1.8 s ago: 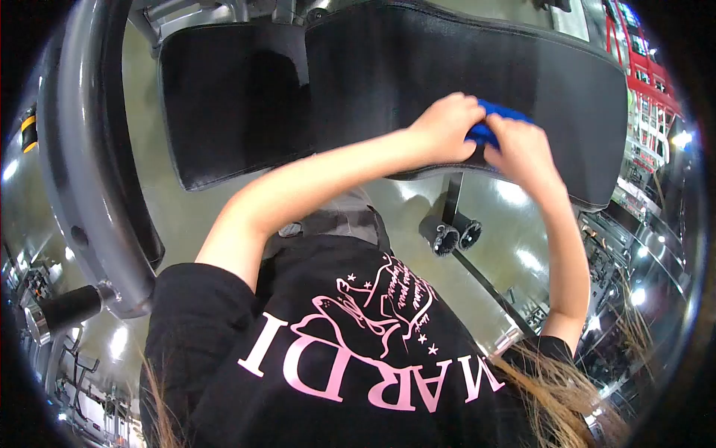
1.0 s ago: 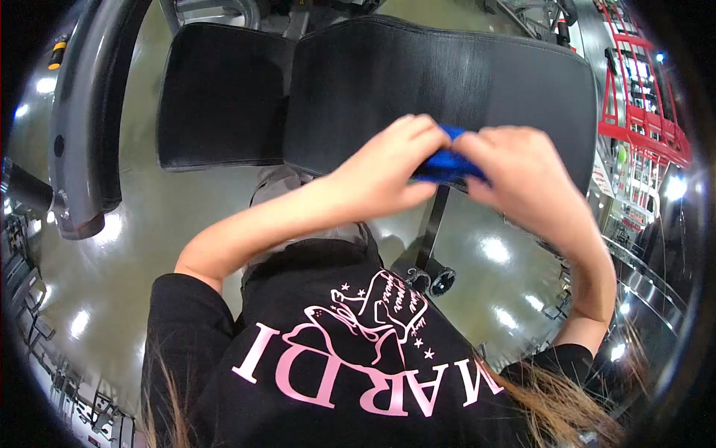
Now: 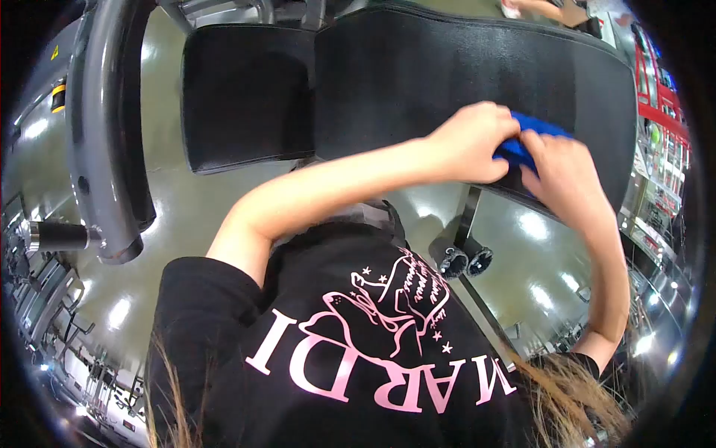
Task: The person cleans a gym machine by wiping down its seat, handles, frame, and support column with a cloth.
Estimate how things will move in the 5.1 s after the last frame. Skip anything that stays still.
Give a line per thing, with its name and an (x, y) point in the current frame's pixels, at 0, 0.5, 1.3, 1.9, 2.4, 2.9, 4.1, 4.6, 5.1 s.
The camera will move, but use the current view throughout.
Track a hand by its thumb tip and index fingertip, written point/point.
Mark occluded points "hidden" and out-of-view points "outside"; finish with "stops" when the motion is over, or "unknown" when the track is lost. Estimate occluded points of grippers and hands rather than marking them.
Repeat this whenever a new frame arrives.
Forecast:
blue microfiber cloth: (526, 140) (516, 181) (599, 41) (576, 123) (566, 194) hidden (631, 182) (600, 236) (631, 244)
left hand: (502, 159)/(511, 139) (487, 204)/(505, 178) (569, 30)/(579, 11) (552, 141)/(561, 117) (536, 218)/(553, 193) unknown
right hand: (527, 168)/(531, 148) (518, 211)/(523, 193) (612, 59)/(608, 33) (577, 152)/(582, 135) (570, 228)/(572, 217) unknown

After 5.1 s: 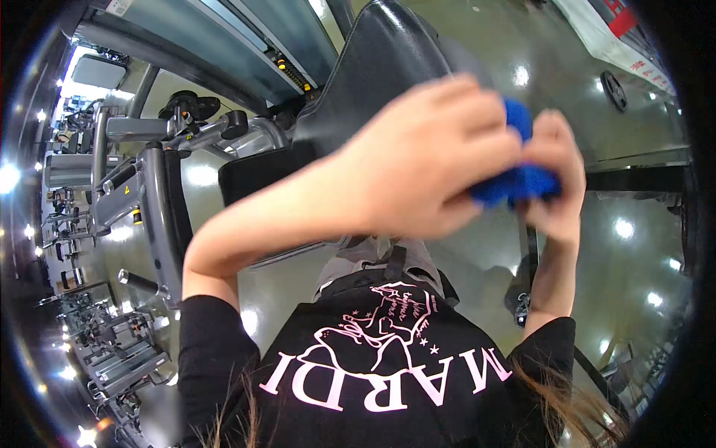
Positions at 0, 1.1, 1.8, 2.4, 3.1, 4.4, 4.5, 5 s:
blue microfiber cloth: (515, 159) (510, 135) (488, 180) (419, 214) (375, 227) (342, 241) (340, 243) (314, 250)
left hand: (464, 188)/(509, 155) (496, 133)/(509, 111) (459, 234)/(465, 235) (384, 243)/(394, 242) (359, 251)/(368, 246) (329, 264)/(336, 259) (328, 264)/(334, 259) (308, 257)/(311, 250)
right hand: (509, 191)/(515, 155) (501, 140)/(500, 111) (452, 211)/(472, 206) (393, 232)/(409, 227) (367, 241)/(371, 233) (340, 258)/(342, 251) (337, 258)/(338, 249) (314, 255)/(312, 247)

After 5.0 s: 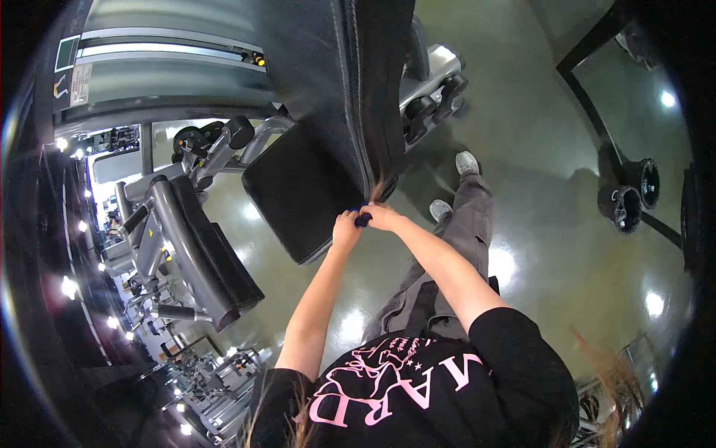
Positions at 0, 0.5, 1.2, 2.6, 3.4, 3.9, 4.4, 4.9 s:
blue microfiber cloth: (362, 216) (418, 213) hidden hidden outside outside outside outside
left hand: (358, 226)/(359, 217) (406, 225)/(404, 206) unknown
right hand: (365, 222)/(361, 214) (428, 214)/(421, 201) unknown

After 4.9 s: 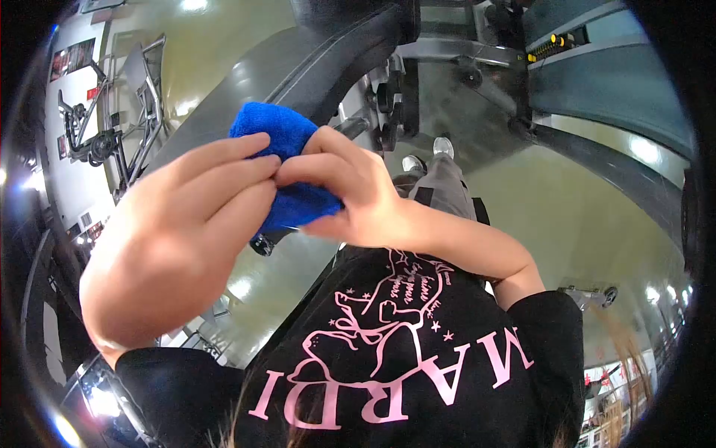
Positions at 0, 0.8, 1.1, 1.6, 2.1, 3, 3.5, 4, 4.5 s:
blue microfiber cloth: (282, 162) (284, 157) (325, 99) (365, 60) (386, 33) (407, 16) (400, 37) (365, 23) (418, 43)
left hand: (230, 223)/(256, 183) (203, 198)/(251, 150) (266, 101)/(318, 77) (340, 41)/(358, 40) (365, 29)/(383, 27) (393, 4)/(402, 1) (397, 15)/(397, 18) (378, 29)/(376, 33) (447, 50)/(439, 50)
right hand: (297, 215)/(275, 173) (296, 190)/(272, 142) (324, 128)/(320, 88) (358, 68)/(358, 43) (386, 51)/(387, 27) (405, 16)/(405, 6) (399, 21)/(393, 17) (378, 30)/(371, 26) (433, 53)/(426, 53)

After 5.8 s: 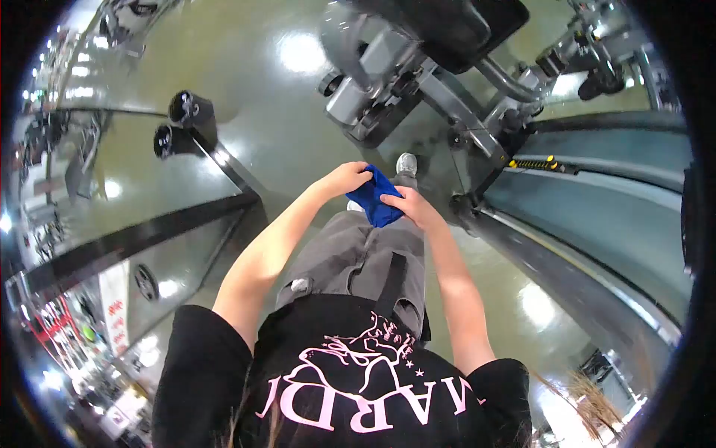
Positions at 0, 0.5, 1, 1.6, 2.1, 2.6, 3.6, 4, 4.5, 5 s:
blue microfiber cloth: (376, 196) (352, 170) (316, 36) (328, 24) (339, 68) (354, 85) (329, 111) (336, 96) (324, 98) (328, 77)
left hand: (370, 175)/(368, 175) (328, 163)/(334, 154) (283, 68)/(285, 39) (320, 44)/(312, 12) (325, 88)/(320, 59) (345, 99)/(341, 81) (326, 123)/(324, 107) (332, 104)/(326, 93) (328, 112)/(319, 99) (340, 85)/(334, 77)
right hand: (382, 197)/(378, 197) (360, 182)/(360, 160) (367, 57)/(325, 44) (336, 50)/(330, 25) (356, 94)/(343, 76) (356, 104)/(360, 94) (339, 126)/(329, 113) (337, 107)/(333, 95) (335, 97)/(320, 93) (325, 86)/(323, 74)

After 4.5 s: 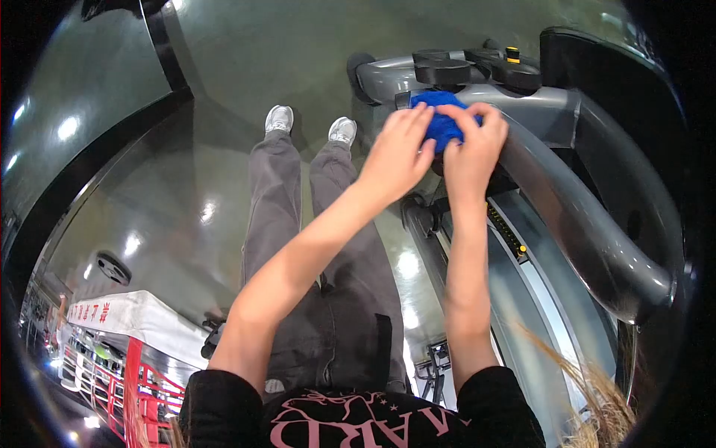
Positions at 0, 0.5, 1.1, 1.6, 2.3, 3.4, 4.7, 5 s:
blue microfiber cloth: (441, 119) (477, 93) (444, 125) (507, 214) (534, 117) (544, 137) (450, 170) (432, 176)
left hand: (427, 144)/(430, 109) (480, 125)/(476, 91) (428, 140)/(444, 119) (429, 173)/(443, 158) (421, 151)/(431, 144) (389, 173)/(398, 166) (387, 197)/(392, 184) (410, 183)/(418, 166)
right hand: (458, 137)/(446, 109) (471, 118)/(480, 86) (444, 156)/(452, 120) (517, 213)/(534, 207) (517, 134)/(527, 104) (536, 153)/(552, 129) (434, 196)/(440, 174) (411, 200)/(422, 181)

